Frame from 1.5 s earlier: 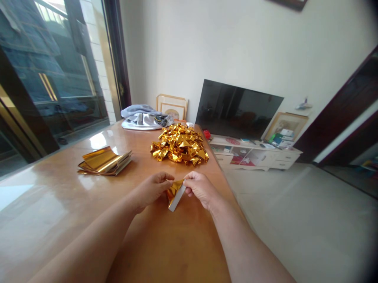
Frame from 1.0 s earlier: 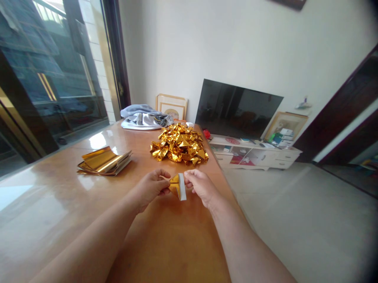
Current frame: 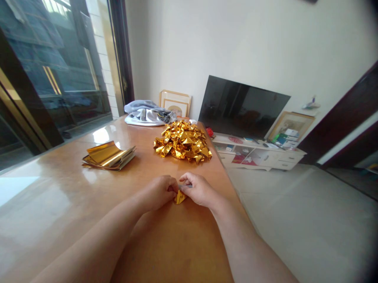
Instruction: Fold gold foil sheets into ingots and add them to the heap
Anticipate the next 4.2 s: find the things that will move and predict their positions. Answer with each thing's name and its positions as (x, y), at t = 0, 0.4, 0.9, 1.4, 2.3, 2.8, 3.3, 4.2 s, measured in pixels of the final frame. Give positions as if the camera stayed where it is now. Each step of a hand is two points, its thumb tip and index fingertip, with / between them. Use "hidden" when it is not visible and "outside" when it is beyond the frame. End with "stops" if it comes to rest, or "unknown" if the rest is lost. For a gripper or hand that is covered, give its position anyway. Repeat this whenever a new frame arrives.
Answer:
folded gold foil piece: (180, 195) (180, 195) (178, 196) (178, 197) (178, 196) (179, 196) (179, 181) (179, 177)
left hand: (174, 195)/(177, 196) (174, 194)/(177, 196) (176, 193)/(176, 188) (174, 191)/(173, 190) (172, 190)/(171, 189) (173, 192)/(171, 190) (177, 179)/(173, 177) (176, 170)/(178, 174)
right hand: (179, 189)/(179, 183) (183, 192)/(184, 188) (186, 191)/(186, 193) (188, 192)/(186, 194) (189, 193)/(186, 196) (189, 194)/(188, 190) (186, 181)/(185, 183) (188, 172)/(186, 179)

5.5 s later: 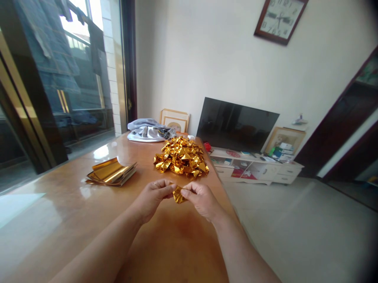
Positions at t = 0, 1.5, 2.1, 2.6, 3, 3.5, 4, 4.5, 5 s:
folded gold foil piece: (178, 194) (177, 195) (182, 201) (182, 204) (183, 204) (183, 203) (183, 203) (182, 203) (180, 201)
left hand: (177, 186)/(176, 192) (170, 183)/(167, 193) (175, 184)/(177, 193) (179, 189)/(175, 197) (180, 191)/(178, 197) (179, 190)/(177, 194) stops
right hand: (182, 191)/(182, 195) (189, 191)/(190, 203) (181, 193)/(185, 200) (180, 194)/(183, 198) (181, 193)/(183, 198) (182, 192)/(183, 196) stops

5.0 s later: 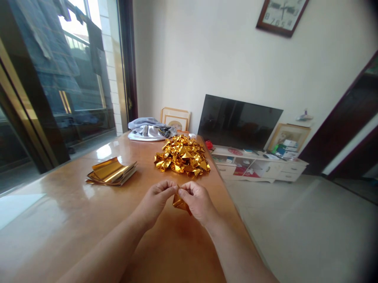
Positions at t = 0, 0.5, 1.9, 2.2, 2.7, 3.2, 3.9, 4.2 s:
folded gold foil piece: (180, 201) (180, 203) (174, 194) (174, 193) (174, 191) (177, 202) stops
left hand: (179, 187)/(178, 193) (180, 187)/(177, 196) (172, 180)/(169, 193) (170, 180)/(168, 191) (172, 181)/(170, 188) (182, 195)/(179, 197) (182, 192)/(178, 200) (181, 193)/(179, 201)
right hand: (179, 189)/(181, 194) (179, 190)/(183, 200) (178, 191)/(180, 200) (182, 192)/(184, 201) (183, 190)/(184, 196) (185, 196)/(189, 202) (186, 192)/(184, 196) (187, 193)/(183, 198)

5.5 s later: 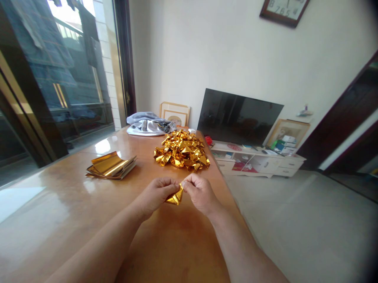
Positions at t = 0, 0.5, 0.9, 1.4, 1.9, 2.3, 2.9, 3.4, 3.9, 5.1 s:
folded gold foil piece: (176, 196) (175, 186) (178, 185) (178, 185) (177, 187) (177, 190) (177, 193) (179, 189) (180, 188) (181, 195)
left hand: (183, 187)/(179, 194) (179, 180)/(176, 186) (180, 184)/(178, 190) (179, 183)/(178, 189) (181, 183)/(179, 189) (180, 182)/(175, 191) (183, 184)/(178, 194) (180, 184)/(177, 190) (176, 177)/(178, 184) (179, 187)/(178, 190)

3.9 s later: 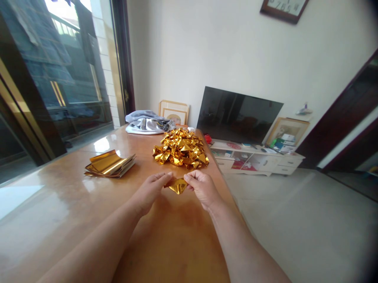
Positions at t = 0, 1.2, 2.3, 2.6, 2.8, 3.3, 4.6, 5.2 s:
folded gold foil piece: (178, 186) (179, 193) (177, 188) (177, 187) (177, 186) (177, 183) (174, 186) (176, 187)
left hand: (174, 175)/(177, 182) (178, 185)/(176, 188) (175, 179)/(173, 180) (175, 179)/(174, 180) (173, 178)/(173, 182) (176, 178)/(173, 180) (177, 177)/(173, 181) (171, 174)/(172, 176)
right hand: (186, 176)/(187, 181) (179, 185)/(179, 189) (178, 182)/(179, 186) (179, 180)/(180, 185) (178, 180)/(179, 185) (180, 179)/(179, 183) (178, 182)/(176, 188) (178, 180)/(178, 184)

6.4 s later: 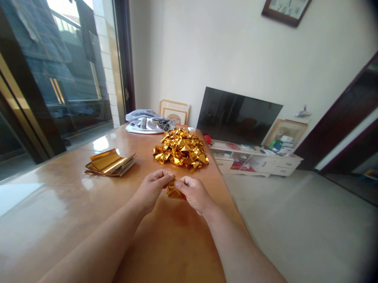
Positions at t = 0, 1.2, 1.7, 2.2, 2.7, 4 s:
folded gold foil piece: (174, 190) (171, 184) (174, 185) (172, 180) (172, 179) (177, 178)
right hand: (175, 182)/(176, 188) (182, 188)/(178, 190) (182, 188)/(178, 188) (187, 185)/(182, 181) (183, 182)/(182, 183) (184, 182)/(185, 180)

